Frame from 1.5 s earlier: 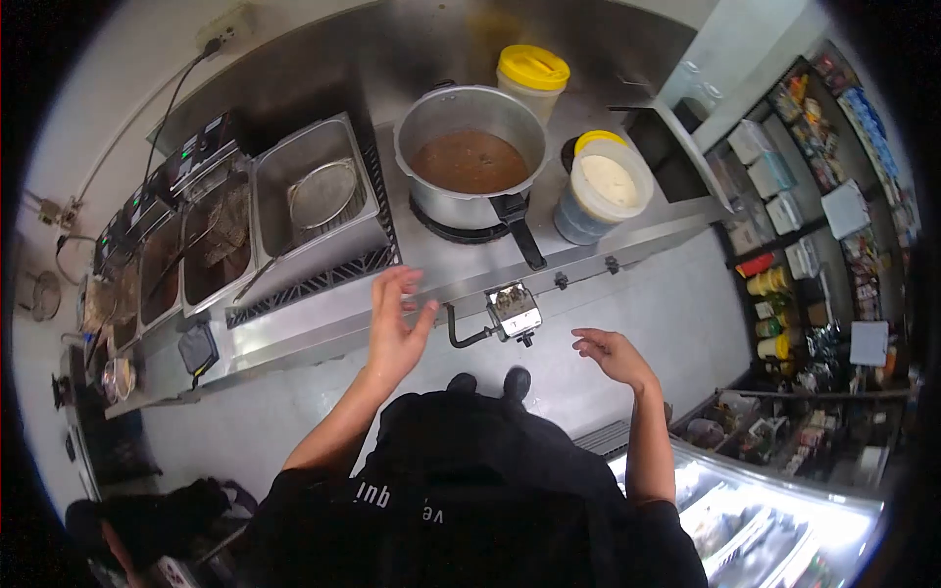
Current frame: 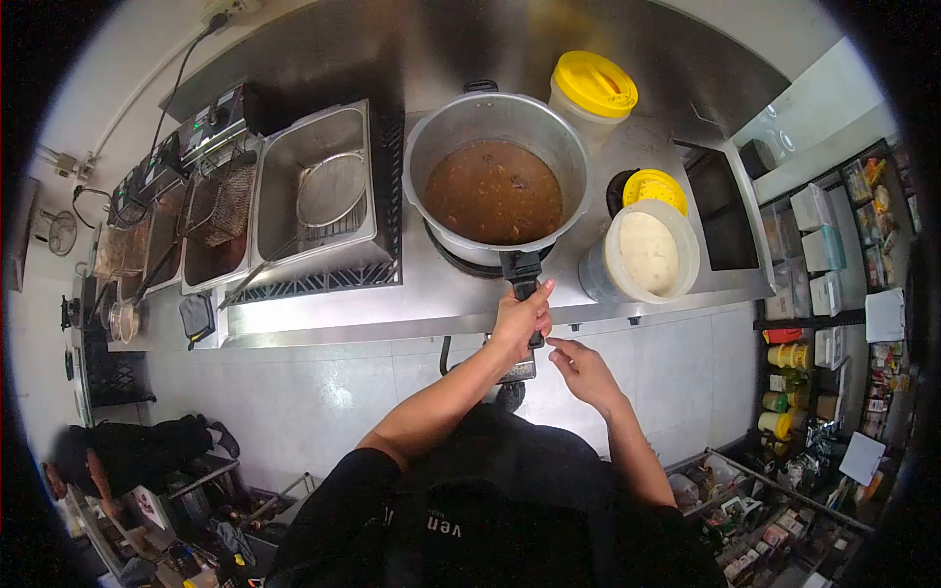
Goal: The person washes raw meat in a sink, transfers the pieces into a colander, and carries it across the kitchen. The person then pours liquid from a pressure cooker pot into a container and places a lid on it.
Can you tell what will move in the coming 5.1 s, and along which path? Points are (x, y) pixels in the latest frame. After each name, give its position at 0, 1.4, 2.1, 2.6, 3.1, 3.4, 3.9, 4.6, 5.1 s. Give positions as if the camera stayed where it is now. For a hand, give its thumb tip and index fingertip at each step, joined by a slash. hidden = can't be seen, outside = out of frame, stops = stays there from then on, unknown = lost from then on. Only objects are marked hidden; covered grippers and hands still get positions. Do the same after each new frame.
plastic tub with creamy white contents: (643, 254) (643, 254) (643, 254) (643, 254) (643, 254) (643, 254) (643, 254) (627, 223) (679, 259)
left hand: (551, 281)/(538, 292) (534, 298)/(525, 305) (517, 281)/(520, 302) (520, 272)/(529, 296) (523, 275)/(526, 300) (531, 280)/(524, 296) (525, 274)/(525, 298) (511, 270)/(530, 294) (518, 275)/(527, 293)
right hand: (555, 356)/(551, 342) (583, 331)/(586, 319) (615, 285)/(607, 286) (615, 282)/(609, 278) (607, 272)/(603, 267) (599, 266)/(593, 261) (673, 228)/(661, 234) (676, 231)/(667, 227) (726, 249)/(713, 238)

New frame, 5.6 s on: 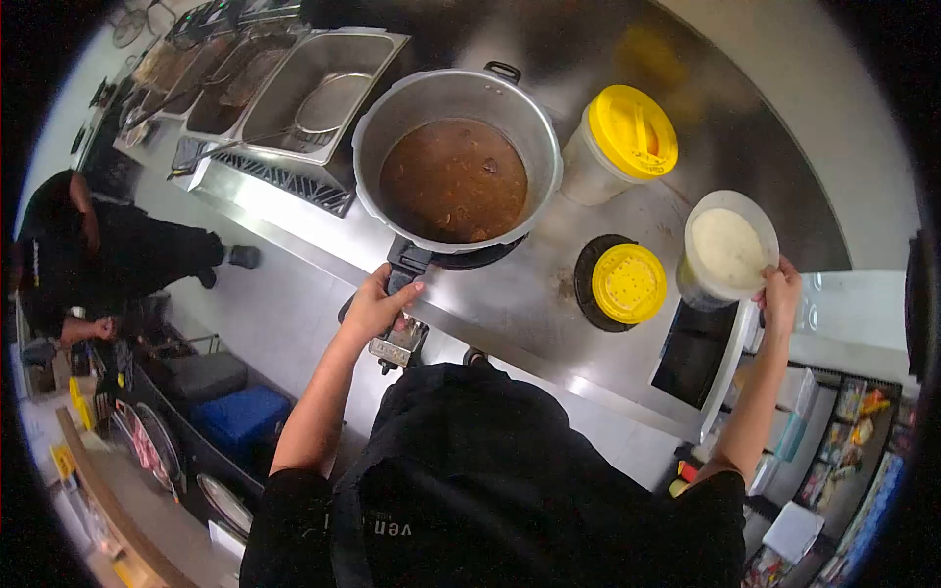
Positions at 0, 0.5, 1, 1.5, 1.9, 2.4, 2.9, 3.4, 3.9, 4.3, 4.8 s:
plastic tub with creamy white contents: (726, 250) (691, 203) (700, 201) stops
yellow lid with bar handle: (634, 132) (634, 132) (623, 130) (686, 243) (611, 364) (589, 357) stops
translucent plastic container: (603, 162) (603, 162) (603, 162) (603, 162) (603, 162) (603, 162) (619, 178) stops
left hand: (423, 286)/(409, 284) (445, 260)/(413, 224) (612, 175)/(594, 158) (588, 162)/(568, 126) (394, 232)/(353, 214) (427, 261)/(426, 263) (445, 268)/(429, 278) (446, 268)/(427, 281) (447, 267)/(428, 278) stops
right hand: (767, 270)/(762, 257) (730, 230)/(726, 228) (631, 131)/(644, 134) (706, 255)/(706, 241) (624, 373)/(620, 357) (651, 184)/(656, 195) (660, 188)/(675, 192) (476, 171)/(470, 168) (466, 183)/(465, 178) (485, 172)/(485, 171) (697, 450)/(682, 464)

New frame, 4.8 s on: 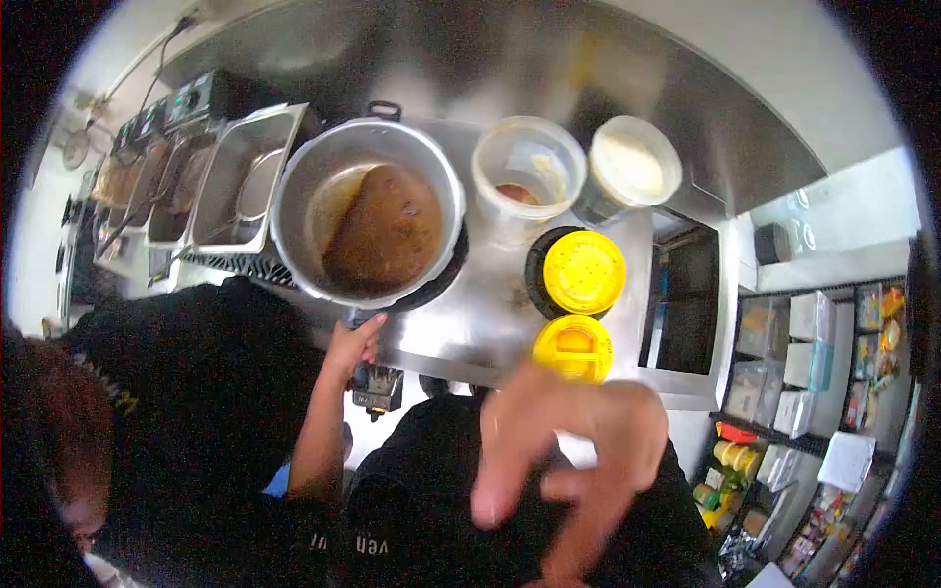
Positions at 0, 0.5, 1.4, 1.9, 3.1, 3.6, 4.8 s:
metal pressure cooker pot: (369, 215) (367, 218) (367, 214) (364, 207) (404, 86) (419, 80) (431, 85)
left hand: (384, 316)/(372, 326) (382, 317)/(369, 332) (379, 319)/(379, 324) (370, 313)/(358, 318) (399, 228)/(337, 193) (416, 211)/(371, 171) (450, 212)/(419, 178)
right hand: (547, 490)/(508, 511) (630, 347)/(629, 337) (383, 98)/(396, 101) (366, 81)/(382, 97) outside outside outside

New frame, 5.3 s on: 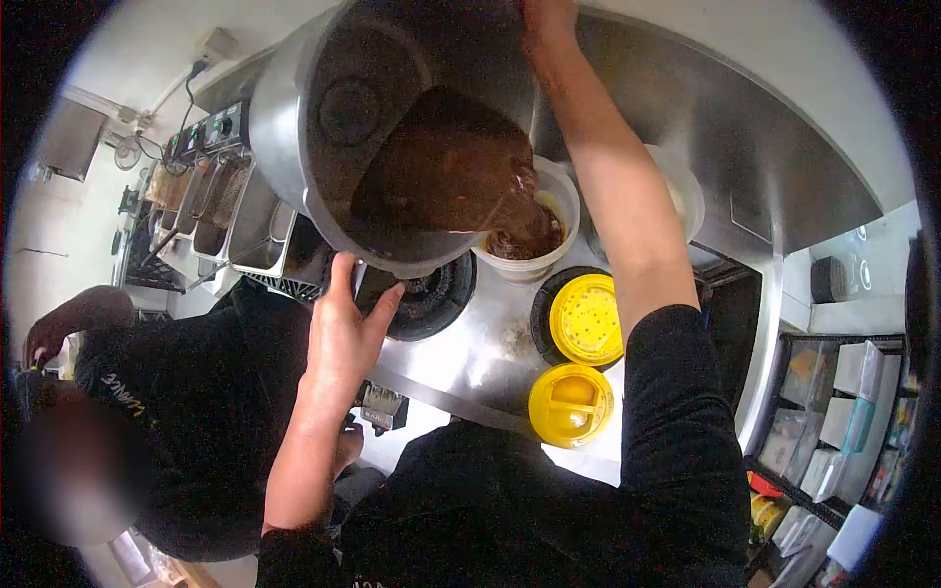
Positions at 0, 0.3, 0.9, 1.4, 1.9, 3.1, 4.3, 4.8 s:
metal pressure cooker pot: (400, 126) (403, 124) (423, 126) (449, 132) (448, 141) (296, 338) (335, 513) (347, 480)
left hand: (395, 289)/(365, 261) (397, 289)/(365, 256) (405, 293)/(374, 256) (403, 311)/(383, 266) (406, 321)/(387, 278) (336, 462)/(321, 440) (352, 576)/(338, 558) (359, 554)/(343, 541)
right hand: outside outside outside (691, 35)/(620, 9) (711, 42)/(639, 19) (431, 210)/(395, 195) (446, 443)/(424, 421) (639, 419)/(638, 410)

